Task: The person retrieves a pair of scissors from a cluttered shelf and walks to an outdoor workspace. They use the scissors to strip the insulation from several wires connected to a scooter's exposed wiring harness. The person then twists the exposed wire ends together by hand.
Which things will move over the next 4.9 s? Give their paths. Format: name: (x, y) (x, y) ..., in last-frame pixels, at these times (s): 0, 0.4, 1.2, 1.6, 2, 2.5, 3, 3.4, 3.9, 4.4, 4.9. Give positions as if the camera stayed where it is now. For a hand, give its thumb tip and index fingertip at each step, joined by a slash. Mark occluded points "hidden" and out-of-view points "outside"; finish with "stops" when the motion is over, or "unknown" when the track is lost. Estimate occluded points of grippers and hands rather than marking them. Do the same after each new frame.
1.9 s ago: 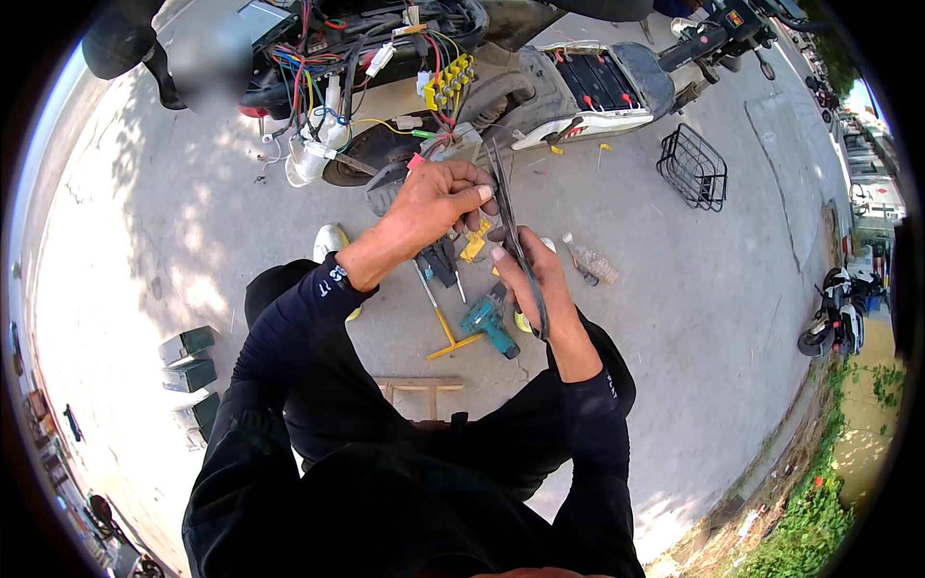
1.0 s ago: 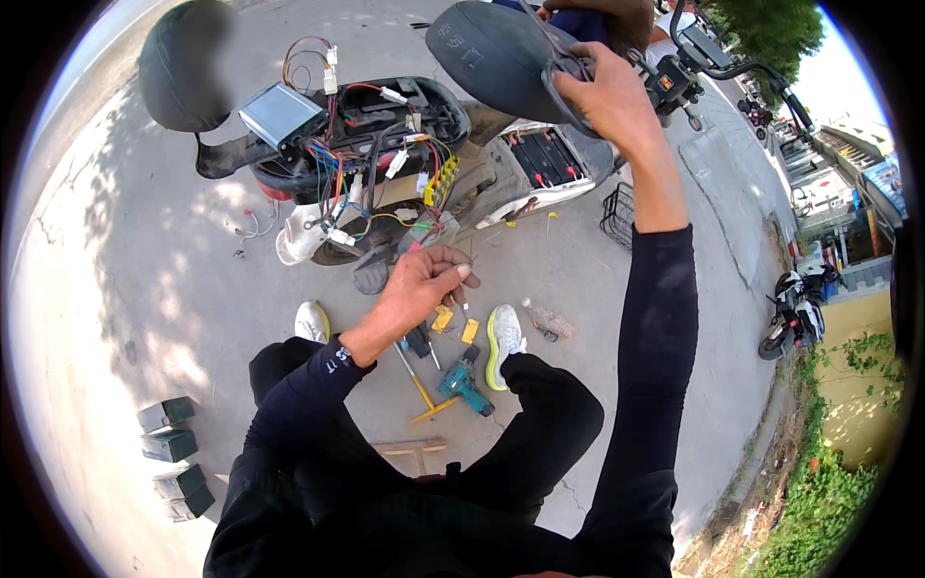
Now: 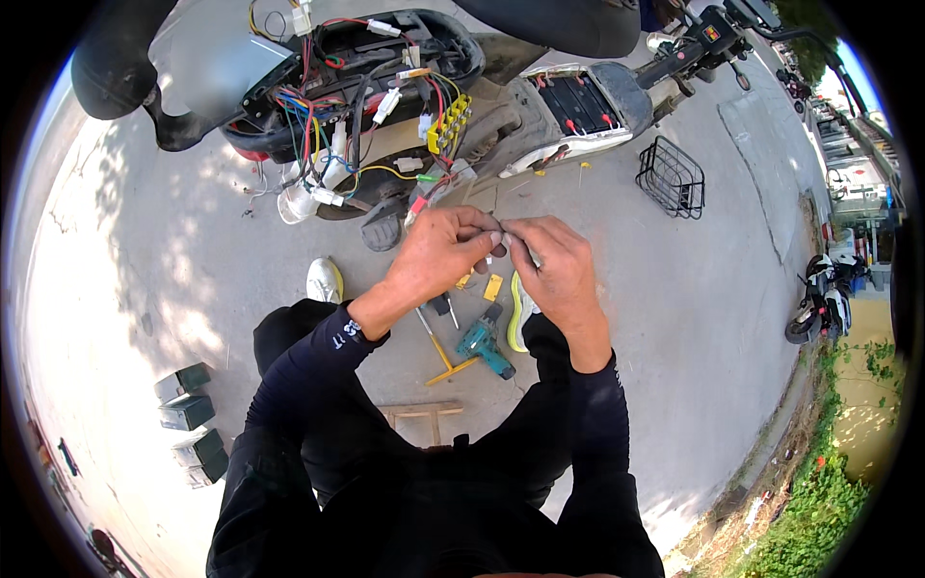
thin black cable: (502, 233) (503, 239) (510, 234) (509, 237) (515, 232) (515, 233) (502, 238) (511, 238) (502, 238) (511, 272) (497, 228)
left hand: (495, 238)/(496, 237) (498, 241)/(497, 243) (503, 238)/(505, 241) (497, 241)/(497, 240) (499, 233)/(501, 229) (502, 238)/(500, 235) (498, 244)/(494, 245) (504, 244)/(504, 241) (491, 246)/(490, 241) (502, 271)/(499, 271) (491, 237)/(490, 234)
right hand: (514, 240)/(513, 223) (512, 246)/(514, 233) (519, 241)/(521, 226) (519, 242)/(520, 234) (520, 234)/(528, 232) (528, 228)/(536, 221) (530, 240)/(531, 218) (520, 242)/(525, 234) (511, 241)/(519, 229) (589, 202)/(593, 206) (520, 239)/(517, 216)

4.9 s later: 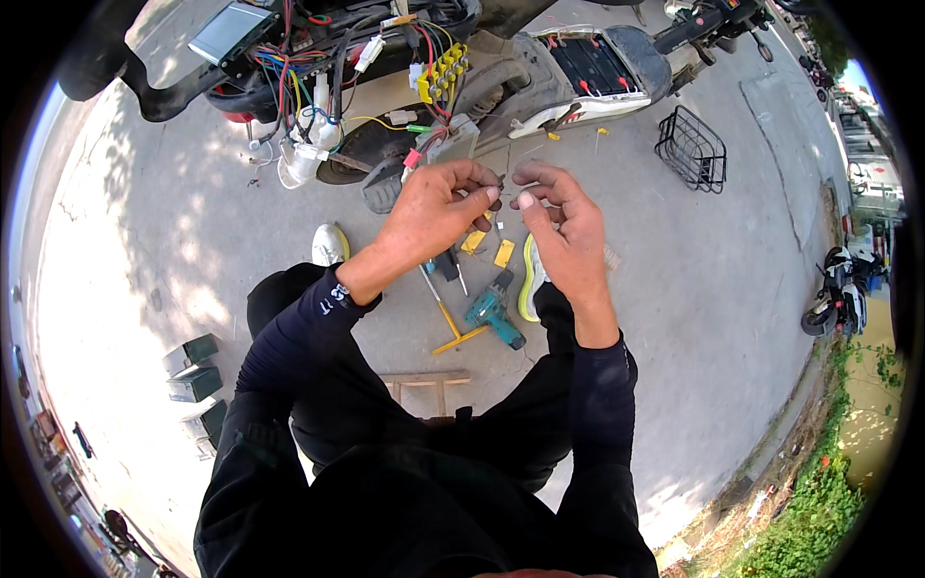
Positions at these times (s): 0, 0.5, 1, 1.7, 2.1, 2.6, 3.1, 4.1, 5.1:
thin black cable: (502, 185) (503, 205) (509, 206) (504, 216) (505, 225) (516, 228) (513, 203) stops
left hand: (494, 193)/(494, 192) (505, 213)/(505, 219) (506, 213)/(503, 217) (500, 224)/(494, 223) (502, 233)/(491, 233) (514, 231)/(503, 228) (500, 197)/(502, 197) (509, 219)/(501, 215) (510, 217)/(501, 213)
right hand: (525, 195)/(523, 171) (516, 214)/(516, 202) (518, 214)/(522, 205) (513, 219)/(519, 212) (516, 226)/(521, 219) (540, 196)/(540, 199) (536, 203)/(525, 203) (526, 207)/(529, 208) (522, 187)/(540, 212)

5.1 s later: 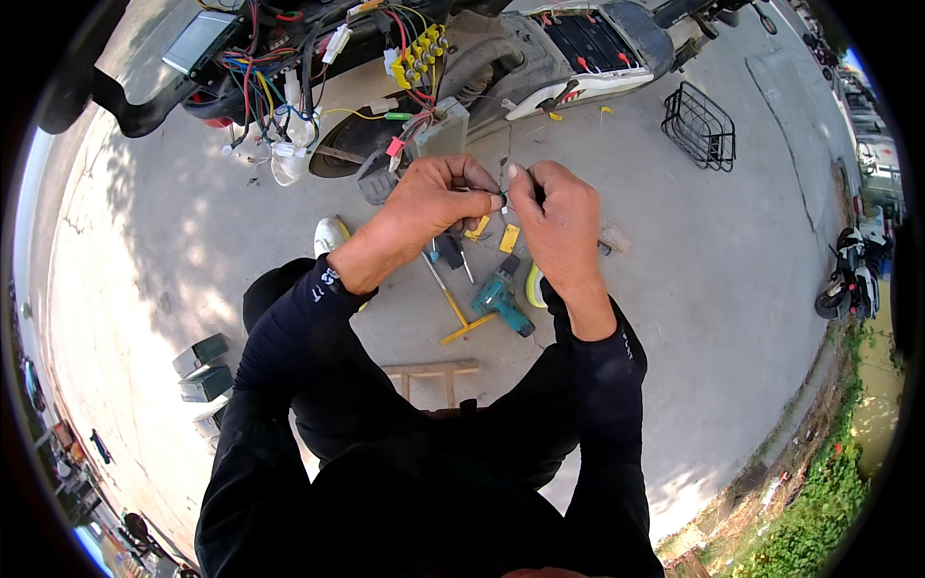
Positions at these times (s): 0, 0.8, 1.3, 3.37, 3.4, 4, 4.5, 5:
black-handled metal scissors: outside outside outside outside outside outside (695, 89) (524, 211)
thin black cable: (504, 197) (499, 170) (500, 170) (432, 250) stops
thin white wires: hidden hidden hidden (452, 202) (447, 202) (463, 115) (481, 119) (478, 141)
left hand: (500, 204)/(490, 200) (487, 175)/(481, 172) (488, 180)/(483, 175) (427, 199)/(437, 178) (426, 197)/(435, 180) (448, 130)/(462, 127) (467, 135)/(470, 135) (474, 146)/(472, 147)
right hand: (511, 172)/(532, 197) (508, 171)/(501, 184) (511, 159)/(507, 206) (532, 228)/(537, 222) (567, 207)/(572, 200) outside (667, 52)/(644, 33) (502, 221)/(513, 203)

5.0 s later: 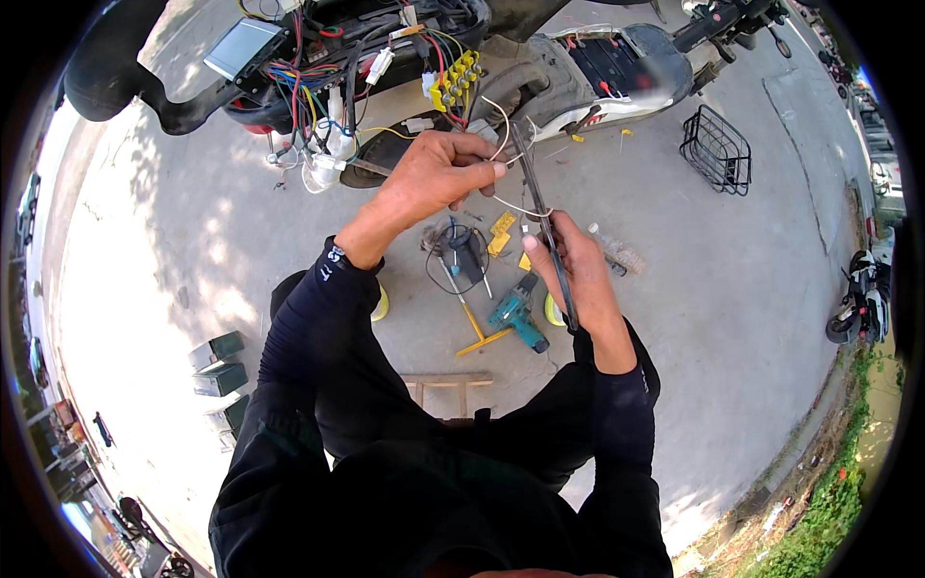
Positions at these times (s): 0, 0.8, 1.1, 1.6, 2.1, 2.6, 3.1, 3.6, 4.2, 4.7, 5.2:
black-handled metal scissors: (546, 231) (552, 242) (550, 247) (565, 221) (531, 200) (529, 201) (530, 213) (531, 211) (536, 205) (641, 191) (569, 201)
thin white wires: (506, 163) (508, 166) (491, 159) (469, 163) (493, 169) (494, 171) (503, 172) (501, 174) (500, 171) (491, 187) (502, 189)
left hand: (502, 168)/(500, 169) (491, 168)/(488, 151) (483, 153)/(488, 138) (468, 143)/(486, 134) (487, 176)/(494, 162) (484, 183)/(490, 174) (495, 177)/(489, 166) (488, 181)/(493, 167) (493, 178)/(498, 171) (491, 177)/(501, 182) (507, 161)/(514, 167)
right hand: (526, 240)/(536, 223) (535, 242)/(556, 253) (533, 246)/(551, 257) (537, 229)/(544, 216) (527, 224)/(544, 186) (527, 225)/(542, 188) (522, 226)/(540, 206) (522, 229)/(539, 202) (532, 226)/(547, 194) (622, 187)/(616, 178) (531, 214)/(539, 189)

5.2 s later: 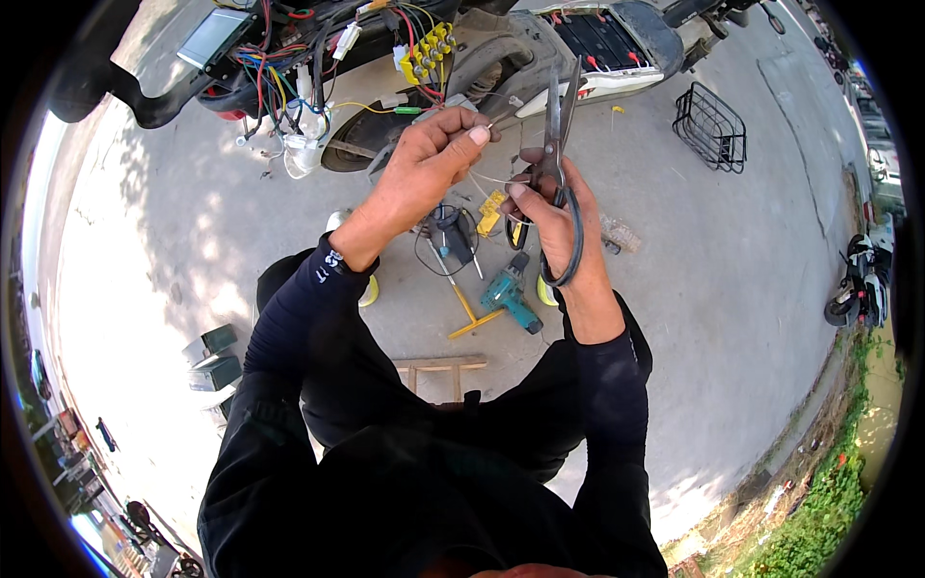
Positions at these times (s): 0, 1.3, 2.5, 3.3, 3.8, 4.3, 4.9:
black-handled metal scissors: (554, 171) (535, 156) (496, 180) (495, 171) (585, 153) (564, 183) (557, 183)
thin white wires: (481, 159) (454, 155) (464, 172) (458, 171) (456, 174) (479, 163) (486, 154)
left hand: (485, 130)/(493, 136) (464, 135)/(461, 139) (463, 156)/(467, 147) (461, 152)/(466, 150) (456, 148)/(460, 156) (482, 147)/(480, 150) (488, 144)/(483, 147)
right hand: (513, 185)/(522, 160) (523, 172)/(537, 133) (492, 196)/(503, 167) (499, 205)/(506, 161) (558, 160)/(559, 138) (513, 211)/(536, 170) (531, 192)/(542, 167)

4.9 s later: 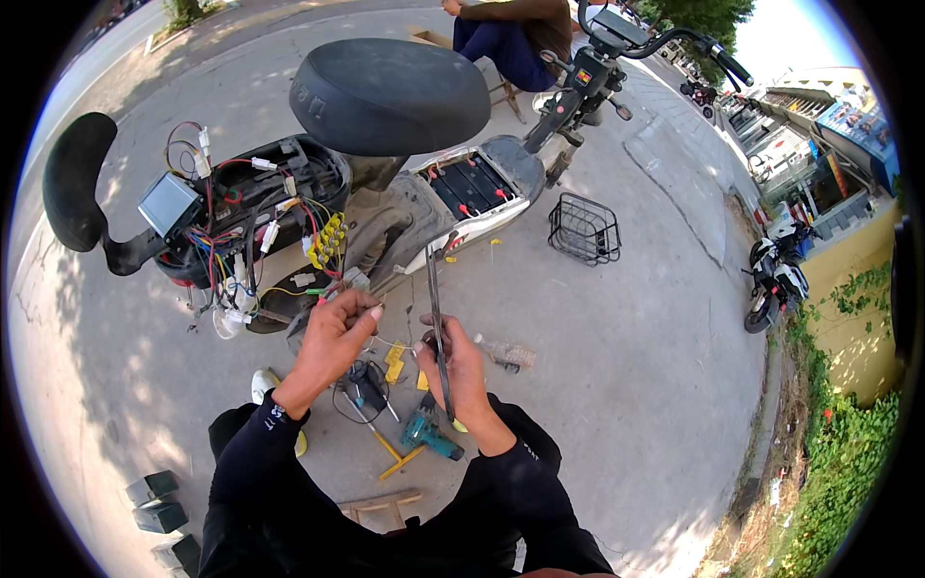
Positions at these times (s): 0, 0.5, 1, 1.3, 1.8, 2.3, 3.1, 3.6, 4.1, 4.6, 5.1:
black-handled metal scissors: (438, 332) (451, 316) (446, 316) (449, 308) (416, 329) (414, 326) (410, 337) (416, 325) (402, 326) (400, 331) (417, 335)
thin white wires: (379, 321) (402, 333) (405, 339) (395, 306) (376, 302) (382, 304) (385, 313) (373, 298) (377, 308) (375, 320) (391, 316)
left hand: (379, 313)/(376, 315) (384, 336)/(388, 325) (394, 346)/(395, 333) (385, 316)/(380, 311) (370, 310)/(371, 303) (376, 312)/(379, 306) (380, 317)/(381, 314) (366, 308)/(368, 307) (372, 315)/(374, 312) (371, 321)/(375, 316) (389, 325)/(384, 316)
right hand: (419, 344)/(424, 322) (423, 330)/(426, 306) (416, 331)/(422, 304) (427, 322)/(435, 299) (411, 343)/(417, 313) (409, 343)/(416, 317) (401, 346)/(412, 328) (402, 336)/(414, 324) (409, 344)/(413, 318) (406, 349)/(412, 323) (415, 350)/(422, 325)

